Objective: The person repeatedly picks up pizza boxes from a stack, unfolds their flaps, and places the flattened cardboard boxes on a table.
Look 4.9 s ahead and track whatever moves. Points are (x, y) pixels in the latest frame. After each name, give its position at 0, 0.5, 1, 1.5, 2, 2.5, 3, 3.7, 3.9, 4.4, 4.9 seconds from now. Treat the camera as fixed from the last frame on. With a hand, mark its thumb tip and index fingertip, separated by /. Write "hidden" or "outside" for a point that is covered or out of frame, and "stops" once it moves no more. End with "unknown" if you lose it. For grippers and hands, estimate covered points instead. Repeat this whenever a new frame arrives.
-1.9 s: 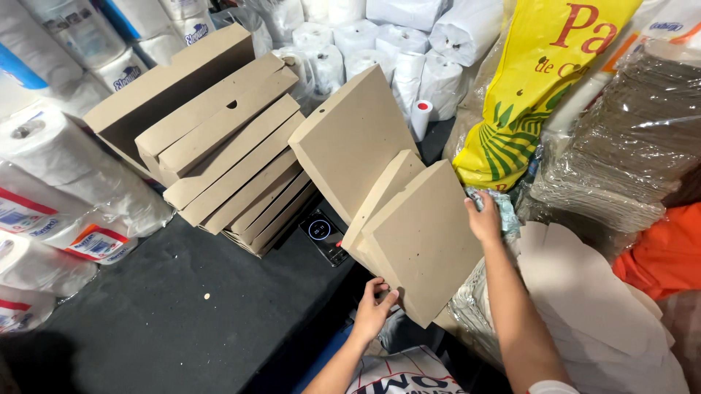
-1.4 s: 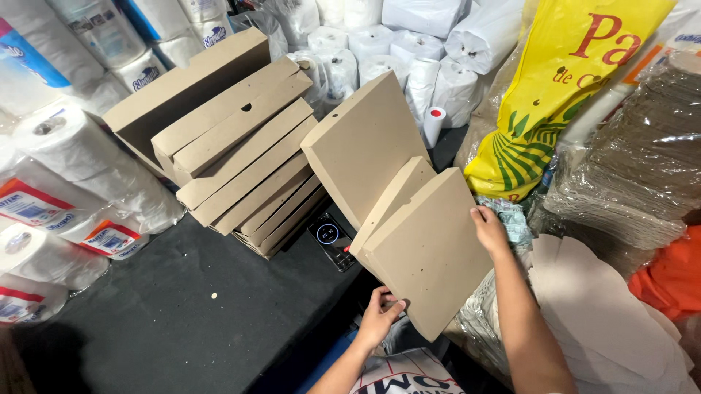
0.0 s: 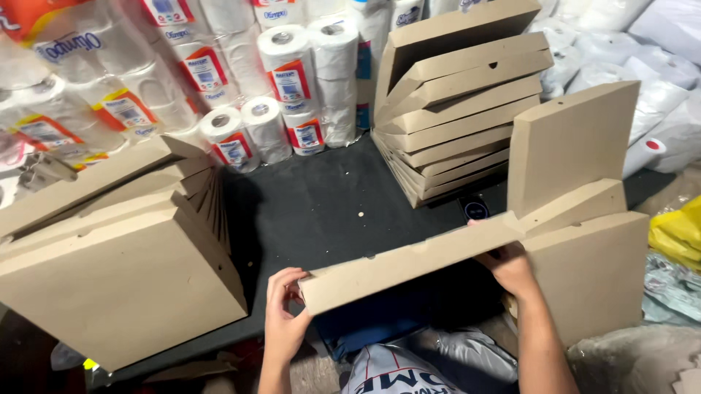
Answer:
brown cardboard pizza box: (411, 266) (334, 250) (335, 241) (335, 241) (337, 243) (337, 244) (340, 245) (339, 246) (337, 246) stops
left hand: (318, 301)/(308, 276) (305, 301)/(300, 296) (358, 309)/(358, 304) (369, 302)/(363, 301) (353, 311)/(351, 307) (298, 315)/(315, 311) (321, 334)/(327, 329) (323, 328)/(324, 326) (321, 324)/(322, 325) (315, 323)/(315, 321) (306, 318)/(310, 308)
right hand: (472, 251)/(474, 225) (426, 229)/(434, 207) (395, 262)/(398, 239) (390, 272)/(398, 249) (396, 292)/(398, 257) (414, 256)/(411, 242) (413, 228)/(408, 221) (344, 330)/(335, 324) (338, 325)/(329, 323) (329, 325)/(323, 321) (356, 306)/(363, 319)

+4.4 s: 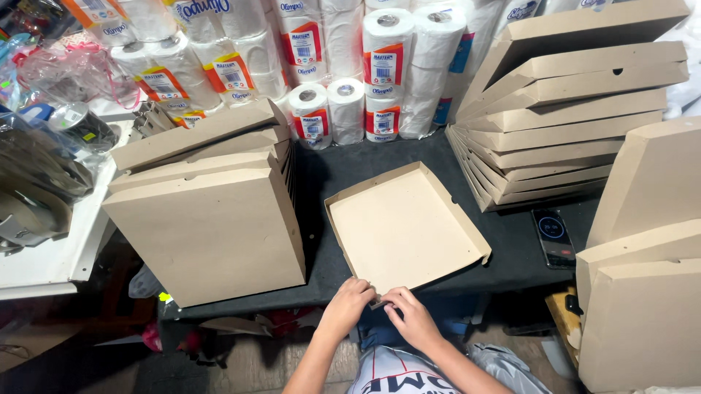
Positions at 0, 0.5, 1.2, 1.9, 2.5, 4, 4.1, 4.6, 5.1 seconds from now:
brown cardboard pizza box: (405, 232) (408, 233) (400, 238) (399, 228) (400, 225) (401, 212) (402, 212) (407, 213) (408, 214)
left hand: (372, 302)/(373, 301) (365, 296)/(371, 286) (351, 280)/(355, 281) (362, 302)/(364, 298) (356, 291)/(354, 292) (353, 267)/(357, 267) (356, 269)/(357, 270) (366, 286)/(368, 282) (371, 279)/(370, 280)
right hand: (387, 307)/(381, 302) (416, 294)/(420, 308) (443, 287)/(450, 300) (465, 235)/(460, 232) (380, 307)/(372, 298) (474, 249)/(466, 252) (479, 244)/(469, 246) (419, 271)/(412, 268) (393, 283)/(387, 282)

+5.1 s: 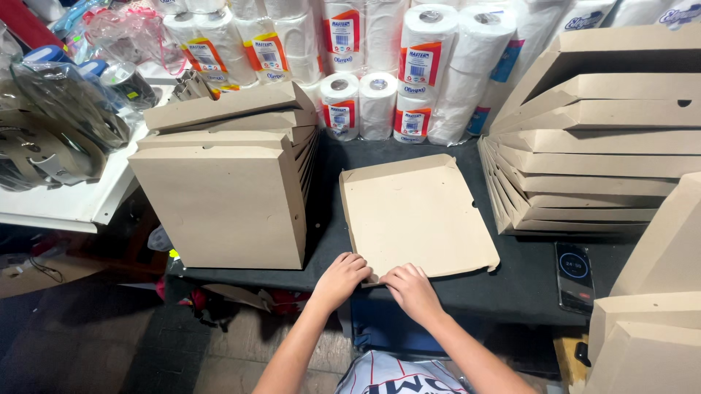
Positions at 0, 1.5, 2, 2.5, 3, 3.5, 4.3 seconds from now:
brown cardboard pizza box: (416, 220) (434, 211) (404, 228) (399, 210) (401, 221) stops
left hand: (366, 278)/(364, 279) (335, 252)/(321, 232) (333, 263)/(332, 266) (333, 240)/(330, 242) (342, 243)/(328, 236) (343, 246)/(338, 233) (358, 255)/(358, 242)
right hand: (386, 286)/(381, 284) (530, 239)/(532, 230) (482, 239)/(490, 221) (466, 247)/(473, 223) (458, 262)/(463, 244) (460, 265)/(463, 249) (463, 302)/(466, 285)

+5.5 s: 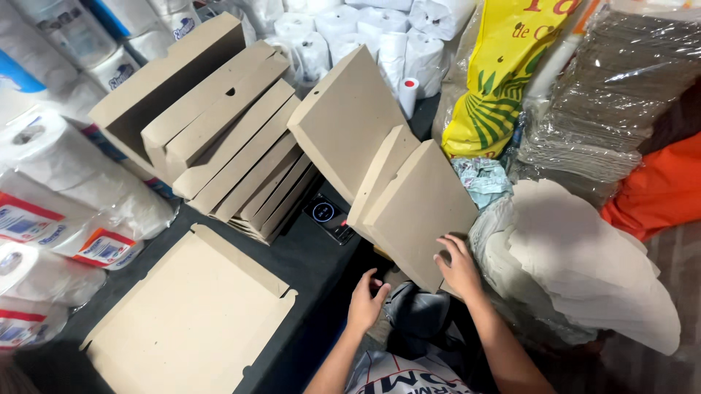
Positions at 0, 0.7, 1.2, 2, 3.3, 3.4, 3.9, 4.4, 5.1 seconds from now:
brown cardboard pizza box: (422, 213) (420, 214) (421, 216) (368, 246) (178, 360) (184, 355) (186, 349) (191, 346) (207, 330)
left hand: (388, 285)/(377, 269) (405, 257)/(397, 264) (409, 262)/(401, 267) (338, 326)/(320, 337) outside outside (265, 374)/(266, 377) (270, 380)/(264, 379) outside
right hand: (435, 256)/(436, 240) (452, 173)/(455, 169) (463, 173)/(463, 172) (426, 202)/(429, 190) (270, 334)/(266, 302) (272, 346)/(267, 315) (272, 358)/(273, 327) (284, 350)/(277, 328) (290, 271)/(286, 269)

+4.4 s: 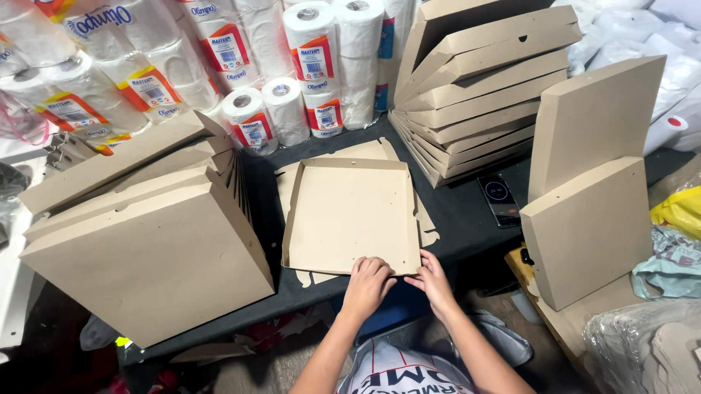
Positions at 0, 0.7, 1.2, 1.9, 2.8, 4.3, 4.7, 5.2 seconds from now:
brown cardboard pizza box: (352, 218) (367, 214) (361, 203) (356, 203) (366, 211) (356, 212) (373, 216) (367, 214)
left hand: (396, 280)/(390, 276) (341, 298)/(349, 287) (386, 279)/(388, 274) (395, 266)/(395, 265) (333, 292)/(342, 282) (372, 282)/(366, 277) (320, 292)/(330, 287) (332, 297)/(336, 289)
right hand: (416, 267)/(416, 249) (454, 214)/(448, 212) (409, 232)/(419, 212) (401, 251)/(410, 222) (435, 213)/(426, 200) (410, 247)/(410, 218) (440, 226)/(435, 202) (461, 206)/(436, 203)

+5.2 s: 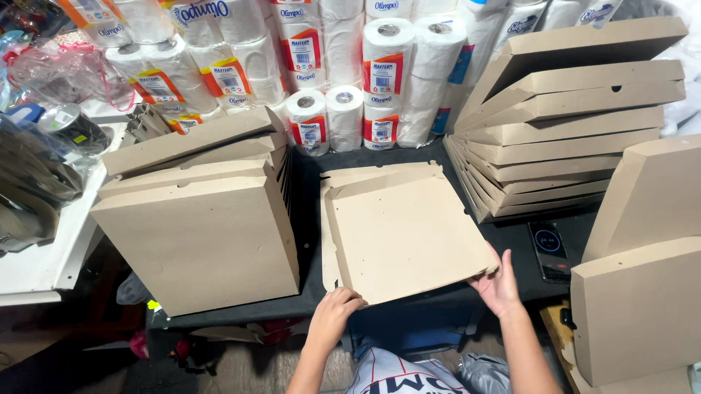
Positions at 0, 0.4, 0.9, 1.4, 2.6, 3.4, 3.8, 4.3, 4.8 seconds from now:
brown cardboard pizza box: (407, 235) (410, 227) (411, 228) (408, 229) (429, 248) (397, 228) (405, 239) (395, 220) (392, 230)
left hand: (357, 311)/(362, 304) (393, 309)/(397, 304) (400, 307)/(406, 303) (400, 300)/(401, 303) (328, 277)/(337, 273) (337, 257)/(319, 248) (347, 288)/(334, 271) (335, 272)/(323, 251) (342, 275)/(335, 264)
right hand: (509, 249)/(481, 239) (445, 270)/(439, 261) (439, 279)/(439, 268) (437, 283)/(435, 270) (470, 254)/(474, 247) (467, 265)/(469, 253) (471, 262)/(473, 253) (449, 243)/(460, 234) (444, 255)/(462, 238)

